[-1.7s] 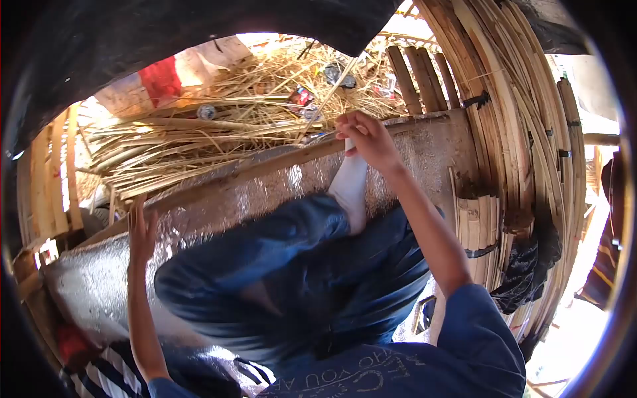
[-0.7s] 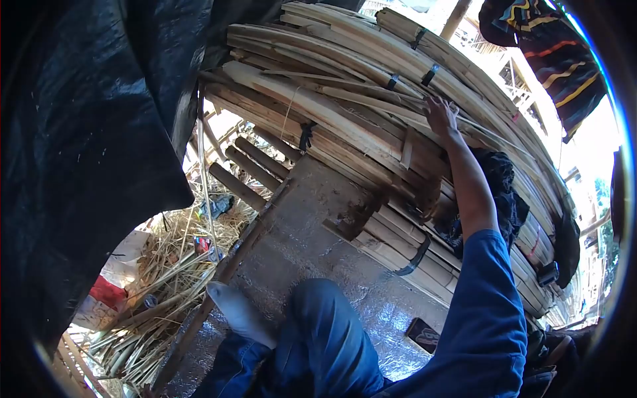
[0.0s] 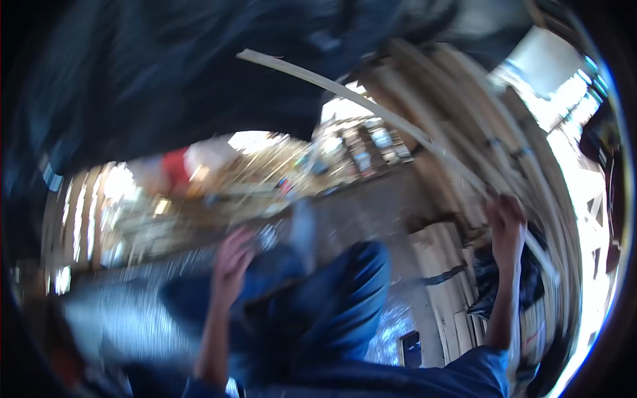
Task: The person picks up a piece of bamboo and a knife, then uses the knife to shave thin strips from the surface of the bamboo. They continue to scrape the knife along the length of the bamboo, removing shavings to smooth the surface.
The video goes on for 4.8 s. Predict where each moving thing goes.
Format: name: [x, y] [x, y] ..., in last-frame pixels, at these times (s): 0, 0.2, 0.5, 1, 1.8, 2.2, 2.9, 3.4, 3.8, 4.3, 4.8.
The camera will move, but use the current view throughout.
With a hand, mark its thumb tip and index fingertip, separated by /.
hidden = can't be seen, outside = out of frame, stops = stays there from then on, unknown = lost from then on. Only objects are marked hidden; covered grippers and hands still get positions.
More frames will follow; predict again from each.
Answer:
long pale bamboo strip: [418, 136] [298, 227] [267, 277] [242, 291] [256, 268] [278, 266] [272, 332] [276, 324] stops
broad knife with metal handle: hidden hidden hidden hidden hidden [23, 247] [266, 255] [253, 296] [232, 288] [302, 295] [396, 309]
left hand: [250, 254]/[243, 230] [268, 293]/[269, 272] [230, 331]/[226, 314] [112, 391]/[105, 363] unknown
right hand: [493, 207]/[489, 189] [368, 275]/[355, 258] [307, 318]/[294, 302] [282, 354]/[267, 335] [300, 343]/[304, 325] [329, 335]/[333, 320] [277, 342]/[274, 317] [310, 336]/[302, 318] [319, 298]/[307, 297] [342, 296]/[320, 275] [384, 306]/[381, 296]

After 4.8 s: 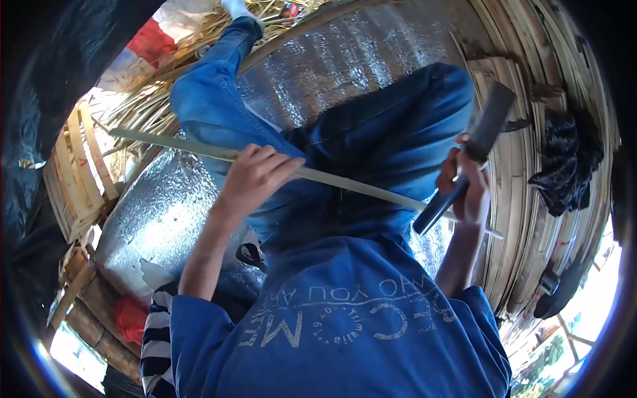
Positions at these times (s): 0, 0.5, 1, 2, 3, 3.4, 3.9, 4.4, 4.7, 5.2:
long pale bamboo strip: [304, 173] [305, 140] [301, 101] [294, 94] [309, 139] [308, 139] [308, 142] [304, 146] stops
broad knife with metal handle: [470, 159] [374, 149] [316, 80] [315, 83] [343, 157] [347, 152] [346, 153] [342, 139] [344, 145] [342, 136]
left hand: [291, 177]/[295, 162] [264, 164]/[259, 173] [290, 103]/[294, 116] [284, 101]/[290, 108] [299, 158]/[301, 156] [299, 155]/[302, 154] [301, 156]/[305, 156] [299, 155]/[303, 155] [297, 153]/[304, 157] [295, 157]/[301, 160]
right hand: [463, 155]/[456, 138] [376, 154]/[374, 128] [291, 90]/[308, 62] [295, 96]/[297, 51] [319, 160]/[348, 156] [318, 153]/[347, 146] [317, 155]/[348, 148] [314, 143]/[345, 135] [315, 147]/[344, 139] [312, 138]/[344, 132]

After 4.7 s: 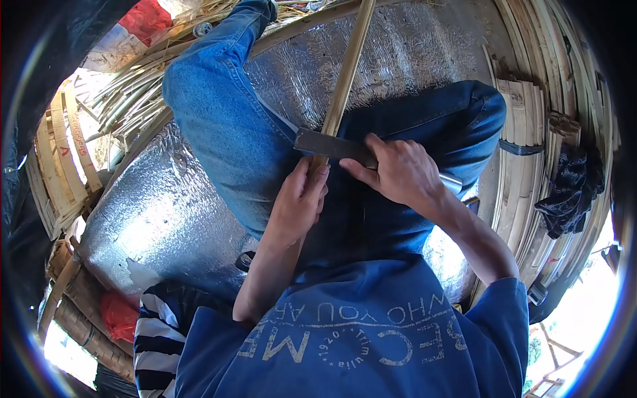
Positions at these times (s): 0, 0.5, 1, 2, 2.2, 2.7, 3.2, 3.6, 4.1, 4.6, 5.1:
long pale bamboo strip: [324, 144] [321, 149] [330, 139] [331, 146] [329, 147] [323, 151] [323, 152] [319, 146] [323, 137] [321, 135] [324, 118]
broad knife with metal handle: [373, 157] [373, 148] [378, 146] [378, 169] [375, 171] [375, 141] [374, 148] [376, 106] [381, 110] [381, 85] [384, 53]
left hand: [325, 166]/[330, 169] [323, 171]/[326, 172] [346, 138]/[341, 146] [323, 165]/[329, 183] [321, 166]/[326, 184] [318, 164]/[326, 177] [316, 161]/[325, 179] [313, 158]/[320, 175] [313, 161]/[322, 178] stops
right hand: [347, 161]/[376, 153] [344, 151]/[377, 144] [351, 149]/[372, 134] [344, 170]/[375, 165] [339, 175]/[371, 168] [335, 139]/[367, 137] [334, 152]/[367, 144] [328, 111]/[363, 103] [337, 119]/[367, 108] [335, 83]/[367, 84] [339, 50]/[366, 53]

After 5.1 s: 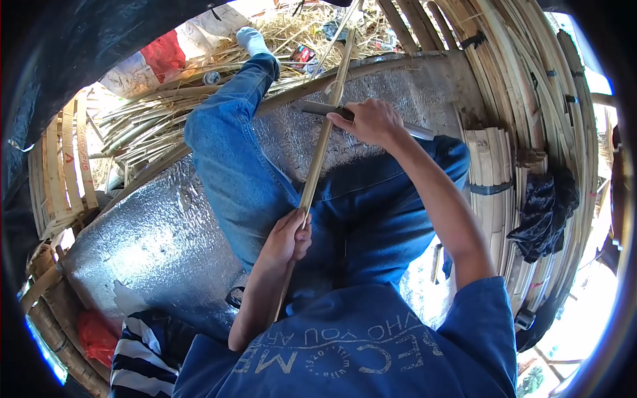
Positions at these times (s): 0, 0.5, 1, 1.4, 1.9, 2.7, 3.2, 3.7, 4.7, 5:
long pale bamboo strip: [315, 171] [316, 163] [318, 154] [320, 152] [326, 170] [320, 193] [325, 205] [336, 220] [302, 168] [304, 158]
broad knife with metal handle: [364, 118] [366, 98] [370, 85] [373, 78] [398, 68] [354, 203] [360, 219] [377, 256] [339, 158] [337, 151]
right hand: [329, 116]/[351, 118] [333, 94]/[355, 101] [337, 78]/[355, 86] [340, 71]/[357, 78] [367, 54]/[385, 72] [322, 204]/[347, 203] [326, 223]/[351, 217] [343, 263]/[375, 255] [304, 175]/[327, 156] [303, 164]/[318, 147]

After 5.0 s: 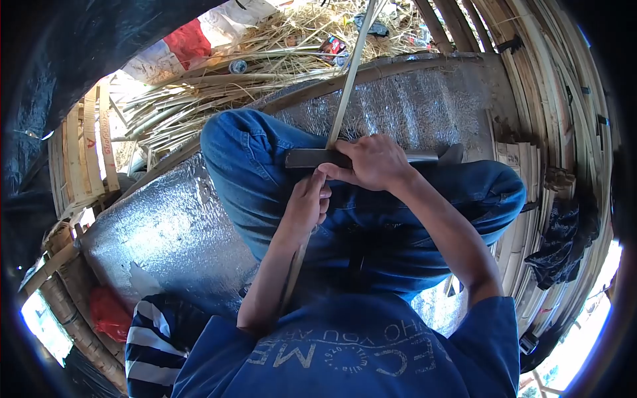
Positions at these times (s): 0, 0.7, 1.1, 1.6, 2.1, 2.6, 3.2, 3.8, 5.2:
long pale bamboo strip: [325, 162] [325, 155] [324, 159] [330, 152] [336, 153] [369, 163] [327, 165] stops
broad knife with metal handle: [360, 157] [355, 146] [356, 139] [368, 110] [379, 90] [439, 46] [462, 90] [372, 137] [379, 139]
left hand: [320, 168]/[329, 183] [321, 156]/[331, 174] [320, 162]/[330, 180] [320, 170]/[327, 185] [325, 192]/[331, 203] [346, 233]/[346, 228] [323, 171]/[334, 189] [326, 168]/[334, 186] [328, 169]/[337, 185]
right hand: [323, 170]/[341, 151] [320, 150]/[339, 143] [323, 136]/[344, 131] [330, 111]/[351, 112] [347, 83]/[369, 88] [409, 27]/[427, 40] [424, 68]/[428, 69] [337, 134]/[361, 138] [341, 137]/[372, 143]

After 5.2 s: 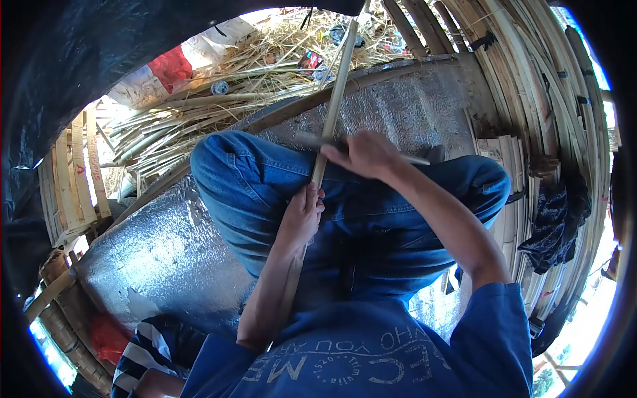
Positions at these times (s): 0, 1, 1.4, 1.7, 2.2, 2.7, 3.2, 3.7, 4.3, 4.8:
broad knife with metal handle: [360, 149] [358, 129] [359, 124] [359, 127] [361, 119] [364, 145] [366, 140] [365, 137] [364, 139] [367, 143]
left hand: [313, 183]/[324, 197] [310, 182]/[323, 196] [312, 183]/[324, 197] [311, 183]/[323, 196] [309, 183]/[322, 197] [312, 188]/[322, 197] [312, 187]/[324, 197] [315, 193]/[322, 199] [320, 205]/[324, 201] [317, 193]/[320, 198]
right hand: [323, 151]/[355, 154] [322, 132]/[350, 138] [322, 128]/[352, 137] [323, 130]/[349, 137] [326, 120]/[352, 129] [325, 138]/[356, 147] [326, 141]/[356, 144] [329, 133]/[362, 139] [331, 133]/[366, 141] [332, 135]/[367, 143]

